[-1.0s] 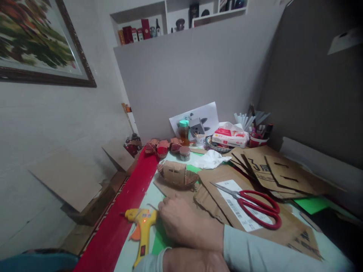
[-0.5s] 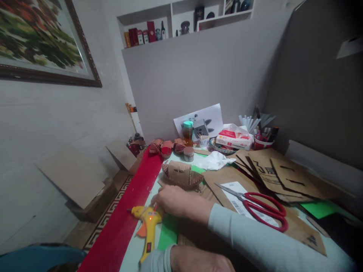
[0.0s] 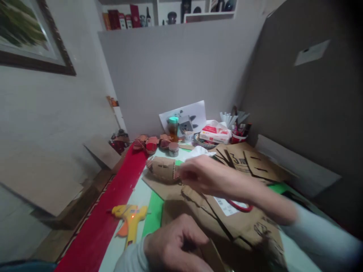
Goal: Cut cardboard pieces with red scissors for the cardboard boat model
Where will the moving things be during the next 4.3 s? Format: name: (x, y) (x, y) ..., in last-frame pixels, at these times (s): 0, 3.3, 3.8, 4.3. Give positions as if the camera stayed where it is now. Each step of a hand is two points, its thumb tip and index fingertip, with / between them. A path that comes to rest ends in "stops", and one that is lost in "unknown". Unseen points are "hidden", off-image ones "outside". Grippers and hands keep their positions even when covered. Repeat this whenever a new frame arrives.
red scissors: (241, 206) (245, 215) stops
small brown cardboard piece: (211, 256) hidden hidden (213, 219)
right hand: (190, 185)/(191, 191) (235, 239)/(239, 238) (234, 239)/(240, 237) (232, 231)/(242, 239)

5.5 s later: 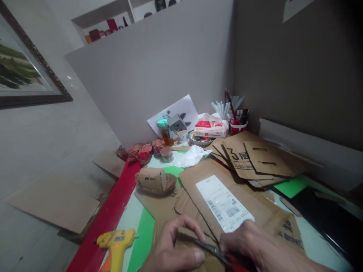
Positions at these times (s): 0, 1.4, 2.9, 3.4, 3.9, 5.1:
small brown cardboard piece: (190, 249) (212, 258) (212, 258) (212, 258) (212, 258) (243, 207)
narrow cardboard strip: hidden (201, 231) (212, 197) (206, 225) (200, 222) (222, 169)

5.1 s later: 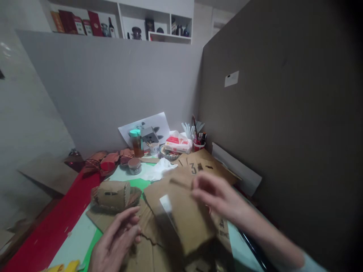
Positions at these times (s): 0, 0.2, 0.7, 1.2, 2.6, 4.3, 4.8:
red scissors: (194, 199) (194, 199) (187, 197) (185, 206) (219, 196) (197, 212) (199, 203)
small brown cardboard piece: (190, 214) (215, 170) (223, 174) stops
narrow cardboard strip: (181, 184) (208, 158) hidden hidden hidden hidden hidden
cardboard sheet with white shipping label: (164, 209) (164, 209) (164, 209) (179, 219) (157, 227) hidden hidden
left hand: (137, 219)/(136, 209) (143, 224)/(142, 220) (150, 228)/(151, 224) (161, 214)/(150, 207) (116, 219)/(116, 204) unknown
right hand: (193, 190)/(196, 194) (210, 160)/(214, 161) (193, 202)/(193, 200) (189, 210)/(188, 211) (200, 195)/(192, 191) (199, 213)/(194, 208) (194, 203)/(196, 200)

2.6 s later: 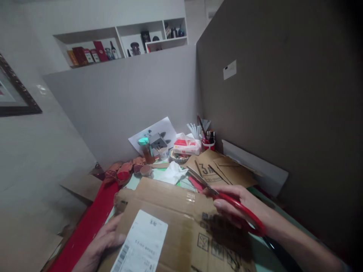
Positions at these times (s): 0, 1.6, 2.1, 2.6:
red scissors: (227, 202) (209, 219) (211, 209) (251, 201)
cardboard sheet with white shipping label: (167, 236) hidden hidden (131, 224)
cardboard sheet with black printed symbols: (173, 260) (173, 260) (173, 260) (201, 216)
right hand: (210, 201)/(203, 195) (215, 219)/(208, 213) (209, 208)/(210, 205) (223, 193)/(225, 178)

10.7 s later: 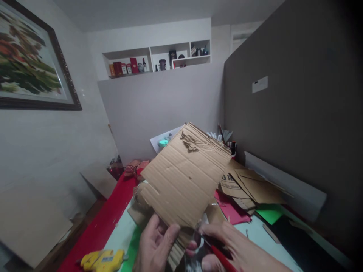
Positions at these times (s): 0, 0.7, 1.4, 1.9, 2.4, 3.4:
red scissors: (210, 246) (211, 253) (213, 256) (213, 263) (215, 271) (215, 271)
plain cardboard sheet with torn patch: (184, 181) (188, 184) (193, 183) (197, 186) (208, 184) (234, 179)
left hand: (179, 220)/(174, 214) (186, 228)/(183, 224) (179, 225)/(180, 237) (185, 231)/(182, 251) unknown
right hand: (197, 264)/(196, 255) (188, 260)/(202, 270) outside/(203, 259) outside/(191, 259) outside outside

